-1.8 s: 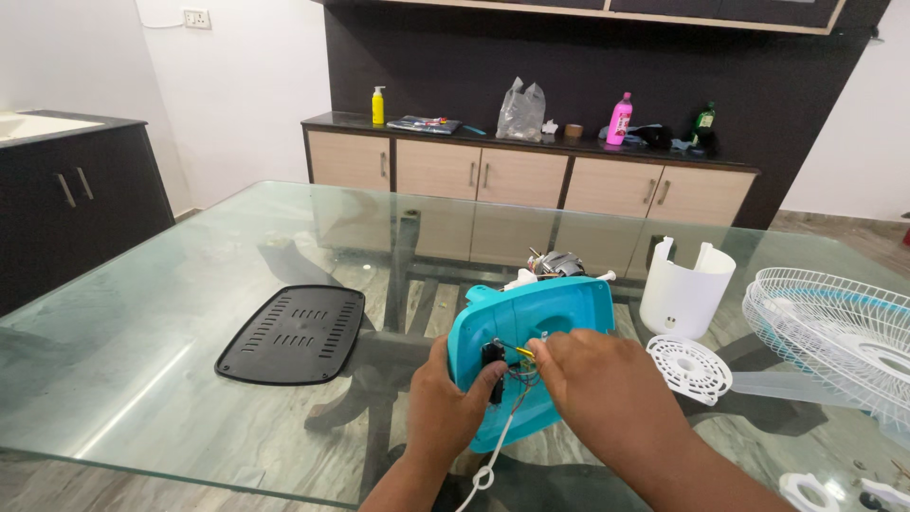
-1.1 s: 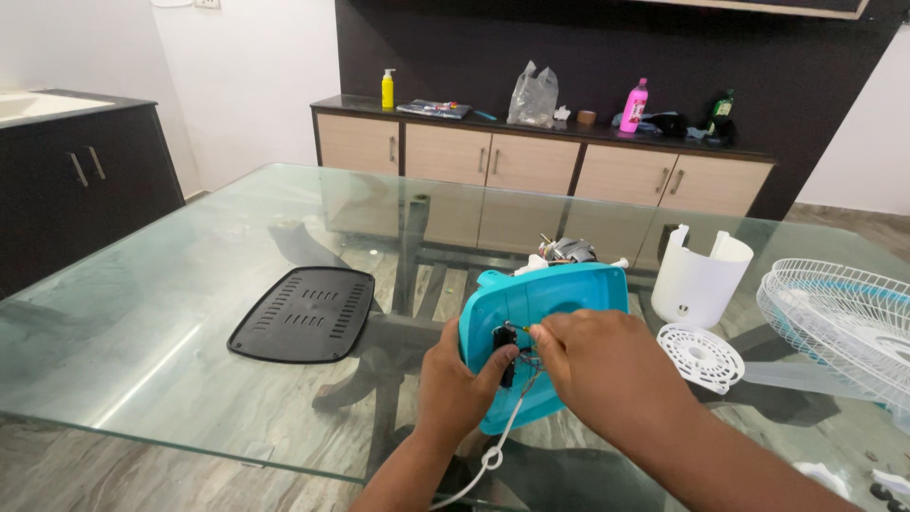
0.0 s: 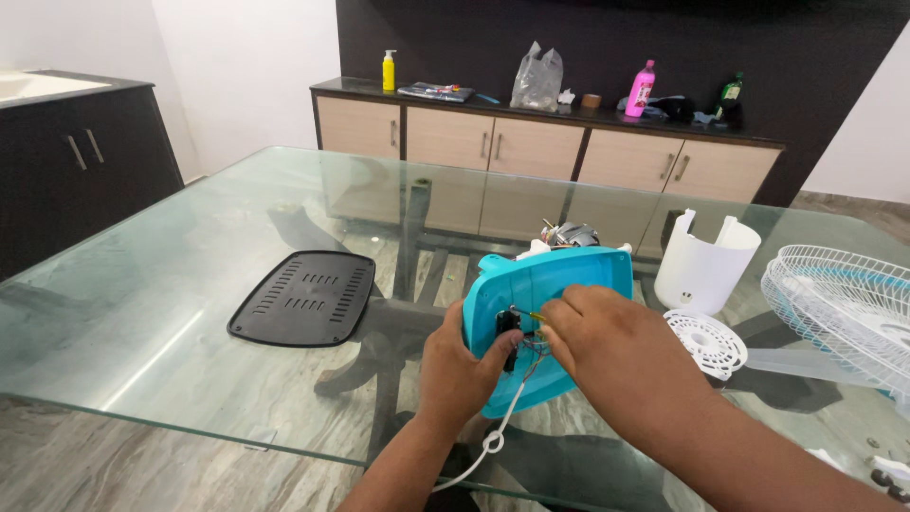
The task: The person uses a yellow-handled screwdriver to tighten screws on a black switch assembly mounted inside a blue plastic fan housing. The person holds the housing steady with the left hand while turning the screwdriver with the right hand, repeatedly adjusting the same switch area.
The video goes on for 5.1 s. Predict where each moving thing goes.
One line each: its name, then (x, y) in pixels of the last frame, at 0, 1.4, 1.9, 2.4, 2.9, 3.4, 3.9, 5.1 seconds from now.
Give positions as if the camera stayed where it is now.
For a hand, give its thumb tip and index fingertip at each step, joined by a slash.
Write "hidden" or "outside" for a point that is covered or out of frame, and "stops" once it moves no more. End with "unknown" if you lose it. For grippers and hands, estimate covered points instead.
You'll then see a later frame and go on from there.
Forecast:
right hand: (543, 341)/(552, 321) (542, 326)/(556, 333) (579, 367)/(551, 324) (556, 308)/(570, 326) (555, 351)/(553, 324) (557, 350)/(550, 319) (565, 356)/(554, 317) (568, 348)/(560, 325)

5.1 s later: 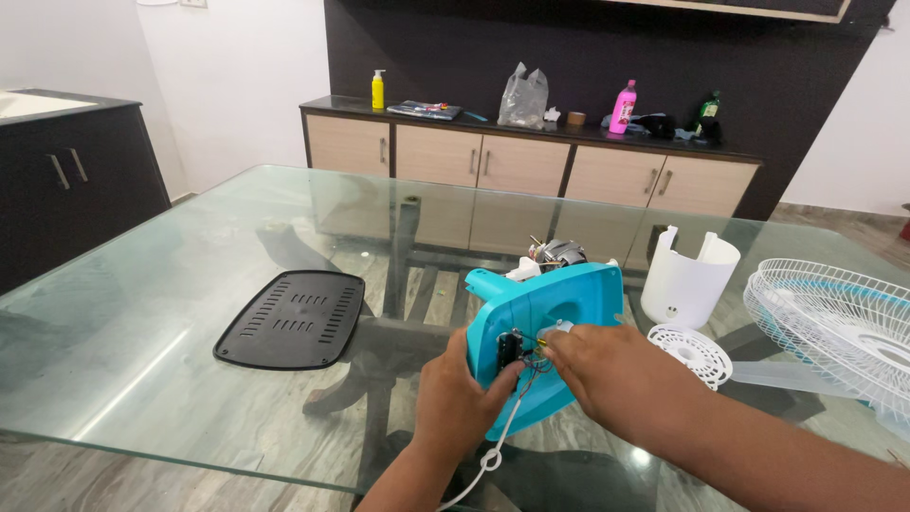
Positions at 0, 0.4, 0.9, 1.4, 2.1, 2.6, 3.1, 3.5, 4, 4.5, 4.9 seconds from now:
yellow-handled screwdriver: (542, 343) (540, 338) (539, 339) (539, 337) (538, 338) (549, 352) (525, 391) (525, 387) (535, 373) (538, 369) (545, 412)
left hand: (521, 367)/(486, 336) (519, 359)/(485, 332) (518, 361)/(486, 337) (520, 360)/(486, 337) (521, 363)/(486, 340) (515, 359)/(478, 338) (487, 371)/(473, 327) stops
right hand: (557, 365)/(548, 342) (547, 339)/(548, 362) (554, 367)/(552, 348) (547, 345)/(549, 356) (544, 335)/(551, 372) (523, 365)/(546, 368) (503, 399)/(521, 372) (504, 398)/(524, 369) (514, 378)/(516, 376) (518, 375)/(523, 372) (548, 421)/(534, 425)

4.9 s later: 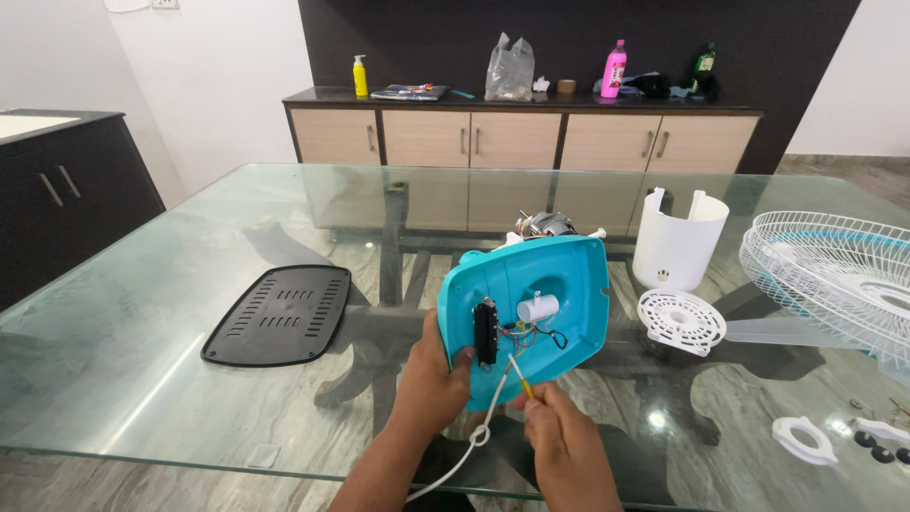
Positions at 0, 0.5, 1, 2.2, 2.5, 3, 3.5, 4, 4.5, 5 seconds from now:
yellow-handled screwdriver: (526, 387) (504, 428) (494, 416) (515, 355) (512, 349) (512, 356) (525, 347) (533, 335) (527, 321) (514, 312)
left hand: (468, 350)/(453, 312) (472, 348)/(456, 318) (475, 344)/(457, 310) (464, 344)/(452, 317) (470, 346)/(454, 314) (468, 346)/(452, 311) (475, 342)/(457, 319) (492, 347)/(458, 317) stops
right hand: (529, 396)/(516, 401) (501, 406)/(488, 416) (495, 403)/(485, 406) (480, 373)/(496, 359) (485, 377)/(504, 357) (485, 376)/(503, 352) (525, 363)/(524, 332) (528, 338)/(525, 306) (532, 319)/(533, 327) (523, 340)/(514, 311)

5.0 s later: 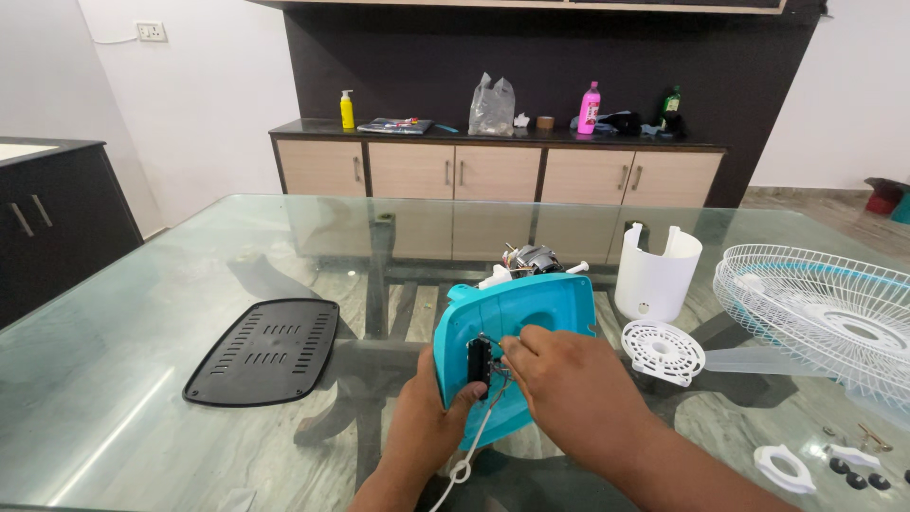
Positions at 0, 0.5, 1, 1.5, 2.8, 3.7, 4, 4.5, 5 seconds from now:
yellow-handled screwdriver: (505, 347) (507, 344) (510, 343) (510, 341) (504, 345) (508, 409) (499, 396) stops
left hand: (479, 385)/(450, 348) (479, 384)/(450, 349) (475, 384)/(451, 350) (470, 379)/(448, 350) (461, 381)/(447, 350) (463, 378)/(447, 351) (460, 376)/(447, 351) stops
right hand: (513, 375)/(504, 346) (522, 355)/(526, 359) (522, 363)/(516, 352) (512, 344)/(535, 355) (506, 359)/(520, 351) (478, 426)/(499, 399) (472, 413)/(492, 392) (474, 411)/(494, 397) (477, 411)/(492, 399)

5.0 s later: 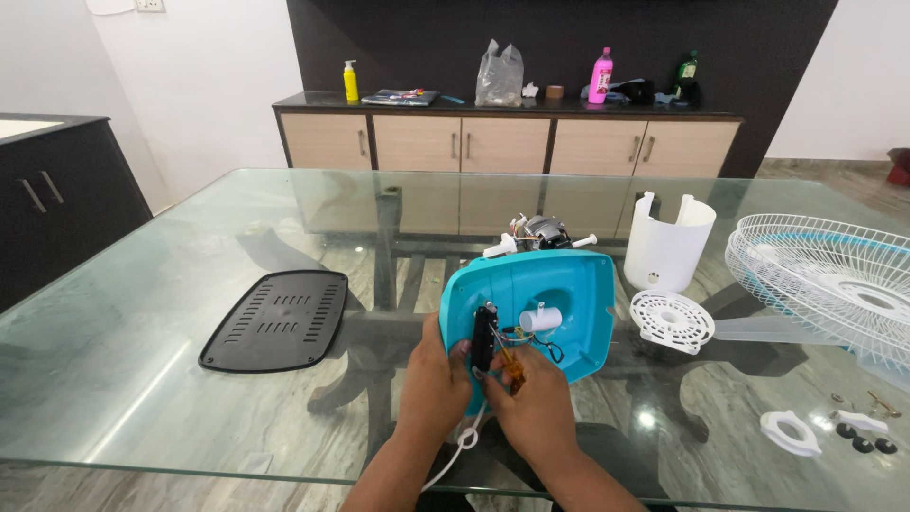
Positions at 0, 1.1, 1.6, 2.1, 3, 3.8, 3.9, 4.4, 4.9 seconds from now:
yellow-handled screwdriver: (509, 363) (508, 364) (510, 364) (510, 363) (538, 331) (541, 327) (534, 325) (523, 319) (508, 320)
left hand: (462, 343)/(450, 318) (466, 341)/(451, 325) (480, 347)/(459, 316) (489, 357)/(458, 318) stops
right hand: (483, 379)/(498, 367) (484, 377)/(504, 361) (490, 378)/(504, 363) (490, 377)/(502, 362) (531, 340)/(537, 314) (530, 334)/(533, 311) (528, 334)/(532, 315) (518, 333)/(530, 306) (510, 318)/(526, 326)

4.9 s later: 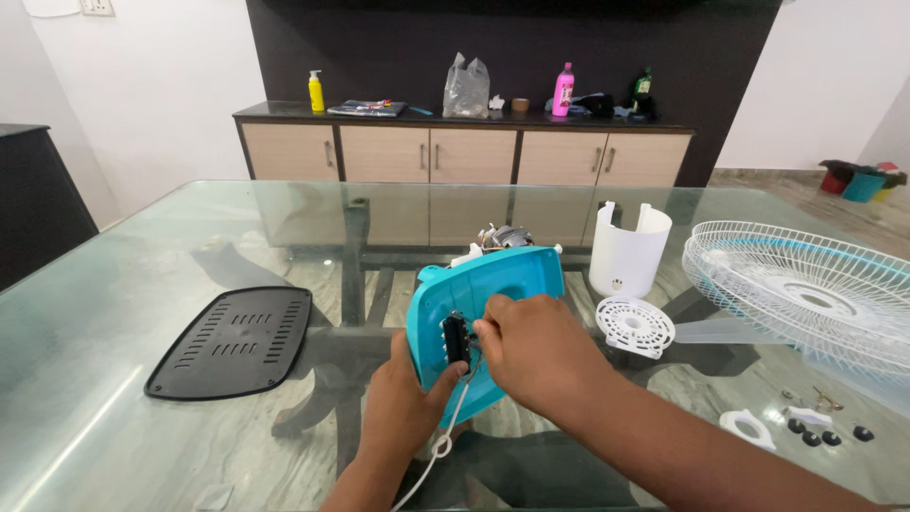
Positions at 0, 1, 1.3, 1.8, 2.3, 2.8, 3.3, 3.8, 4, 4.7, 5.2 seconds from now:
blue plastic fan housing: (486, 327) (481, 328) (479, 322) (470, 314) (478, 304) (479, 307) (482, 309) (519, 319) (607, 314) stops
yellow-handled screwdriver: (478, 329) (468, 326) (463, 325) (455, 317) (473, 316) (473, 317) (481, 317) (567, 368) (636, 391) outside outside
left hand: (465, 366)/(423, 343) (449, 327)/(434, 299) (450, 326)/(434, 297) (446, 325)/(430, 299) (456, 319)/(433, 281) (456, 321)/(434, 285) (461, 322)/(437, 286) (462, 332)/(417, 277) (451, 334)/(427, 286) (428, 317)/(401, 291) unknown
right hand: (479, 327)/(496, 334) (494, 357)/(486, 337) (470, 340)/(478, 336) (490, 348)/(477, 326) (486, 334)/(484, 323) (501, 349)/(487, 320) (484, 318)/(495, 341) (549, 379)/(565, 368) (614, 386)/(640, 403) outside outside

